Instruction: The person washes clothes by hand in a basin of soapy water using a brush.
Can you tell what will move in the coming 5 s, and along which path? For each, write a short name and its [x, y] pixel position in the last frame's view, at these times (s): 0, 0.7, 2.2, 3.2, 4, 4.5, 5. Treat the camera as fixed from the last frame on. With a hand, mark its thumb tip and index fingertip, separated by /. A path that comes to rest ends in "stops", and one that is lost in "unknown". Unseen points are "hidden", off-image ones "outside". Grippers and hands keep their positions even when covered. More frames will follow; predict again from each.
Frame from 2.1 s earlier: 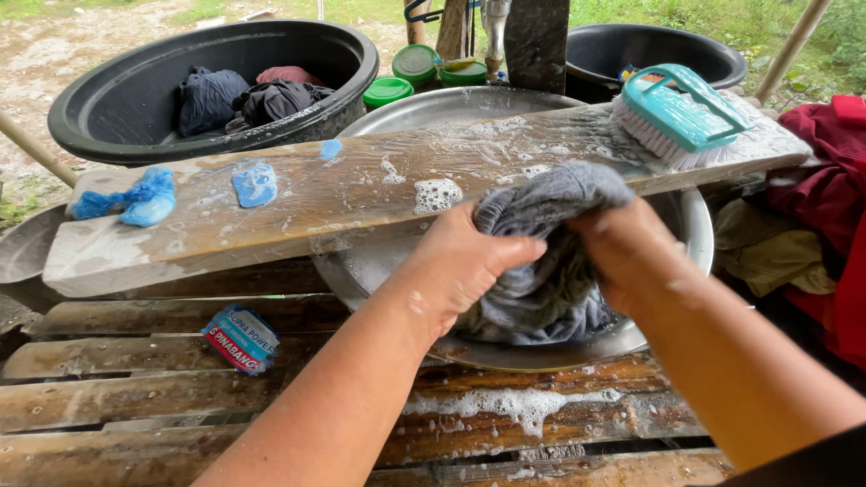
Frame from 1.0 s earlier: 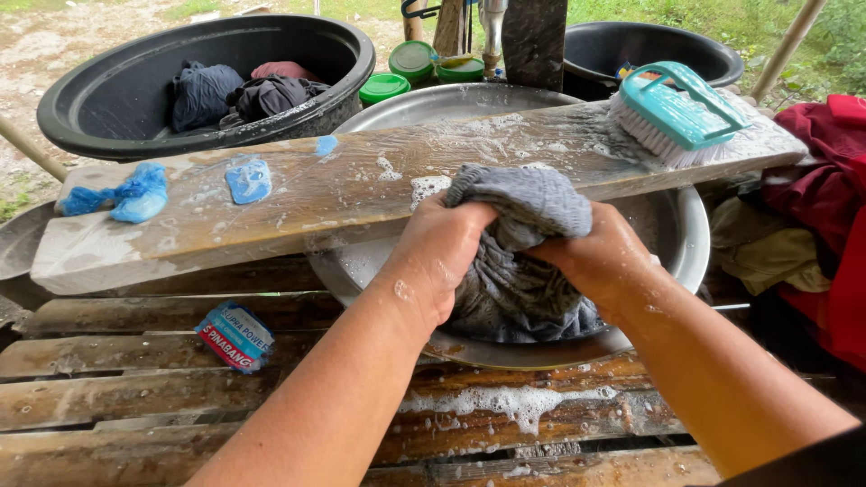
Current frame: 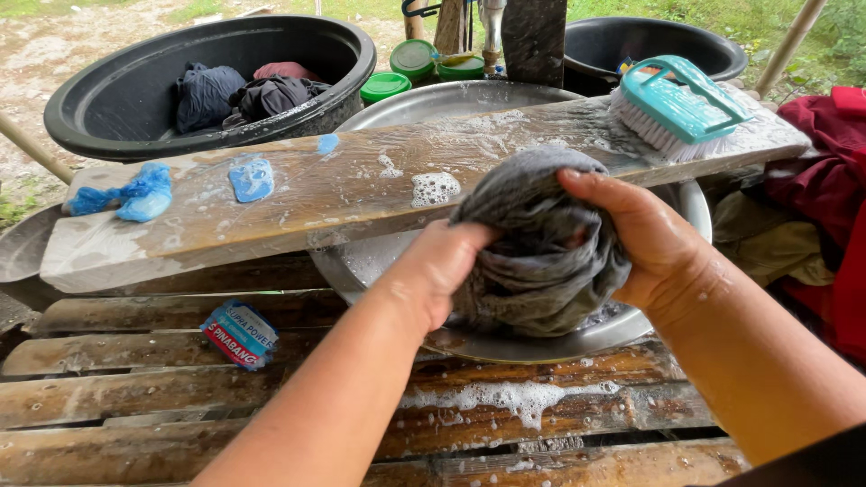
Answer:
gray garment: [539, 246] [521, 236] [476, 143] [485, 191] [491, 184] stops
blue and red soap wrapper: [240, 334] [240, 334] [240, 334] [242, 331] [250, 321] [301, 181] [285, 206]
left hand: [497, 227]/[510, 232] [380, 199]/[383, 212] [182, 51]/[225, 48] [244, 307]/[207, 297] [243, 337]/[262, 298] [272, 190]/[284, 205] [245, 215]/[260, 228]
right hand: [563, 187]/[523, 200] [651, 105]/[624, 116] [695, 34]/[696, 44] [522, 140]/[521, 114] [440, 150]/[434, 148] [357, 161]/[353, 173] [361, 185]/[361, 190]

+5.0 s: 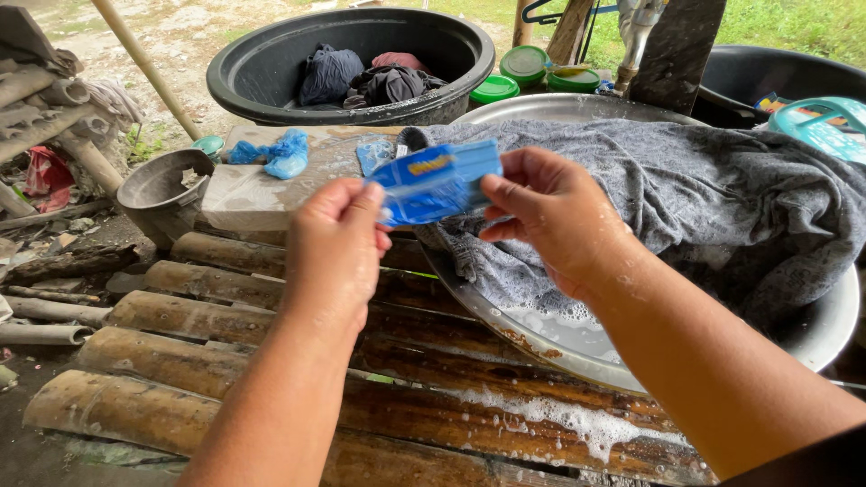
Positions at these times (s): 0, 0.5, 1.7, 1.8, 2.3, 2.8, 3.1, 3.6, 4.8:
gray garment: [663, 210] [663, 210] [663, 210] [663, 210] [663, 210] [663, 210] [602, 219] [593, 213] [616, 211]
blue and red soap wrapper: [426, 185] [373, 205] [481, 201] [489, 199] [442, 278] hidden hidden hidden hidden
thick blue soap bar: [480, 172] [559, 154] [565, 148] [565, 148] [565, 148] [565, 148] [565, 148] [550, 156] [636, 122]
thin worn blue soap piece: [375, 153] [375, 153] [375, 153] [375, 153] [376, 140] [398, 116] [601, 114] [567, 142] hidden
left hand: [378, 188]/[388, 202] [330, 207]/[333, 218] [409, 159]/[401, 162] [391, 158]/[366, 137] [375, 146]/[361, 122] [396, 126]/[393, 101] [484, 163]/[487, 149] [461, 175]/[445, 169] [536, 142]/[553, 165]
right hand: [490, 178]/[484, 184] [571, 157]/[578, 142] [491, 193]/[479, 175] [502, 194]/[490, 175] [459, 266]/[454, 245] [435, 168]/[430, 157] [590, 107]/[597, 94] [569, 135]/[596, 133] [607, 85]/[595, 106]

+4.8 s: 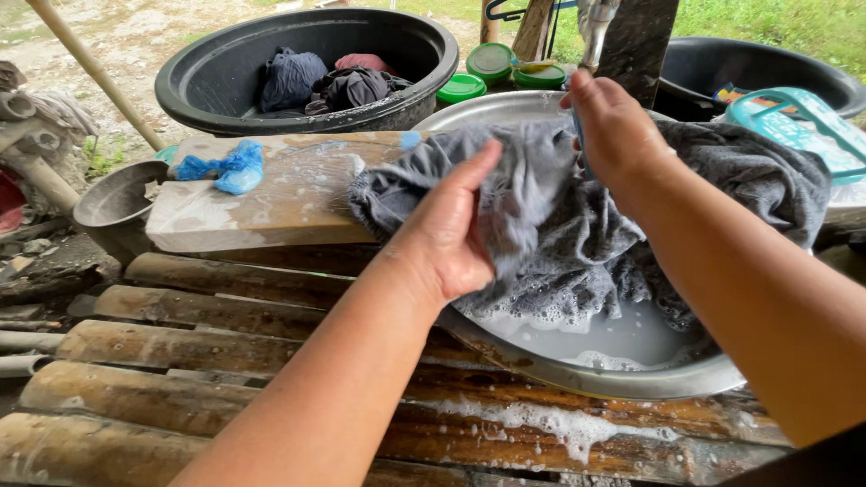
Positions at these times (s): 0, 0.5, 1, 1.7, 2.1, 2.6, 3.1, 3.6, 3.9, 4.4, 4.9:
gray garment: [575, 216] [603, 212] [552, 219] [583, 233] [655, 201] [657, 206] [672, 209] [680, 217] [690, 226] [592, 141] [561, 251]
thick blue soap bar: [579, 133] [590, 312] [639, 189] [528, 197] hidden hidden hidden hidden [644, 180] hidden hidden
left hand: [493, 149]/[513, 170] [485, 172]/[507, 176] [496, 127]/[547, 131] [481, 172]/[523, 164] [522, 157]/[561, 147] [528, 126]/[576, 143] [515, 122]/[578, 141] [564, 168]/[609, 168] [591, 122]/[624, 137] outside [534, 152]/[579, 155]
right hand: [561, 88]/[552, 108] [565, 316]/[565, 325] [599, 114]/[577, 161] [548, 142]/[534, 132] [525, 140]/[515, 124] [552, 144]/[534, 122] [544, 158]/[534, 139] [561, 180]/[547, 156] [563, 185]/[569, 162] [785, 71]/[784, 70] [541, 151]/[527, 126]

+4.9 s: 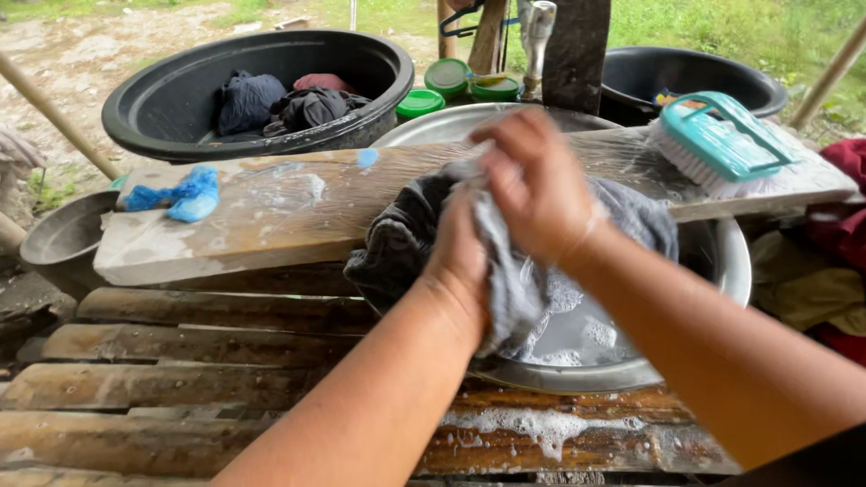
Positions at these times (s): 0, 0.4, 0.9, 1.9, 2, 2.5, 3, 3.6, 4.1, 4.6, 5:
gray garment: [514, 257] [534, 248] [497, 190] [492, 208] [571, 234] [593, 242] [465, 172] [449, 188] [475, 247] [483, 243] [469, 239]
thick blue soap bar: hidden hidden [599, 132] hidden hidden [510, 188] hidden hidden [467, 184] hidden hidden
left hand: [488, 163]/[532, 164] [535, 151]/[569, 158] [472, 84]/[548, 119] [439, 118]/[500, 130] [460, 146]/[518, 161] [478, 106]/[524, 138] [437, 39]/[472, 69] [392, 72]/[441, 59] [460, 128]/[504, 138] [494, 162]/[519, 162] [450, 150]/[514, 158]
right hand: [493, 162]/[479, 139] [525, 133]/[505, 104] [606, 87]/[570, 90] [569, 122]/[542, 128] [512, 173]/[494, 163] [505, 206]/[508, 171] [612, 138]/[608, 143] [543, 208]/[535, 207] [473, 186]/[465, 150] [506, 169]/[496, 157] [476, 166]/[472, 171]

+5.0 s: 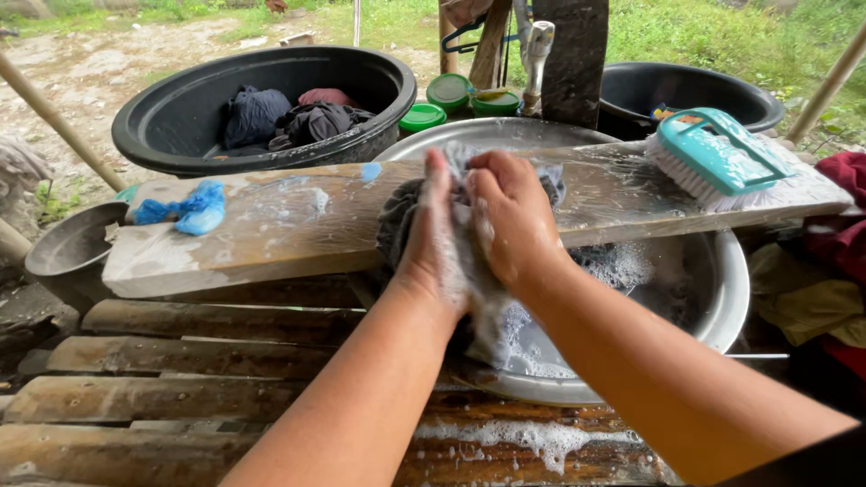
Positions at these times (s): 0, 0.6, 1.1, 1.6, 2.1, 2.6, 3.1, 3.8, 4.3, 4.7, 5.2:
gray garment: [474, 250] [497, 239] [459, 250] [455, 294] [518, 215] [481, 219] [466, 193] [499, 215] [513, 219] [491, 221] [499, 218]
teal scrub brush: [714, 156] [714, 156] [714, 156] [714, 156] [714, 156] [714, 156] [714, 156] [677, 129] [690, 148] [602, 141] [661, 179]
thick blue soap bar: hidden hidden [475, 184] [337, 202] [325, 189] stops
left hand: [454, 163]/[517, 171] [497, 148]/[539, 157] [455, 165]/[496, 146] [409, 226]/[457, 219] [479, 138]/[526, 141] [377, 132]/[408, 133] [449, 145]/[477, 124] [421, 186]/[409, 189] [421, 199]/[401, 198] stops
right hand: [480, 179]/[476, 183] [542, 151]/[531, 144] [456, 185]/[459, 158] [293, 178]/[308, 167] [566, 148]/[540, 168] [701, 104]/[707, 109] [556, 261]/[554, 260] [646, 170]/[706, 129] [645, 192]/[657, 107] [597, 188]/[606, 115] [633, 213]/[671, 141]

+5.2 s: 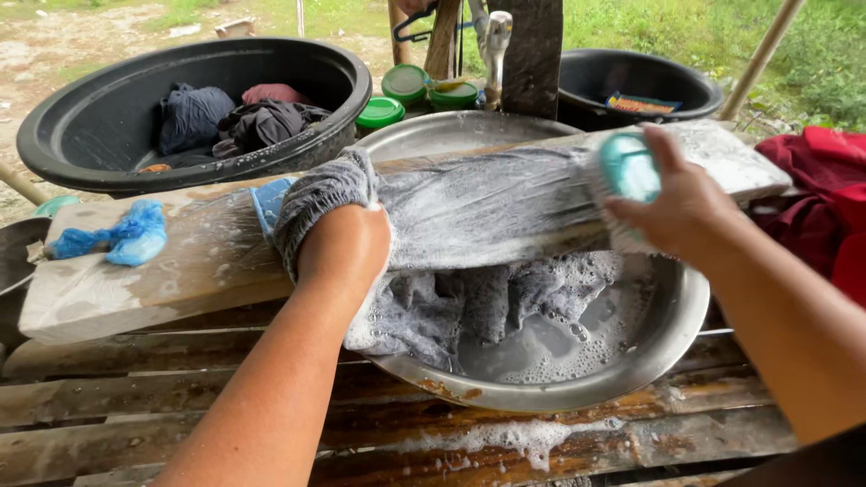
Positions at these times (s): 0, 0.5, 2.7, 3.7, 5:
gray garment: [467, 223] [468, 205] [484, 228] [494, 230] [516, 192]
teal scrub brush: [629, 183] [661, 206] [611, 89] [608, 128] [662, 128]
left hand: [383, 208]/[361, 211] [389, 137]/[419, 151] [420, 176]/[402, 171] [411, 210]/[393, 211] [474, 115]/[468, 121]
right hand: [598, 208]/[629, 134] [652, 149]/[680, 137] [582, 124]/[608, 29] [592, 164]/[586, 87] [625, 156]/[610, 128]

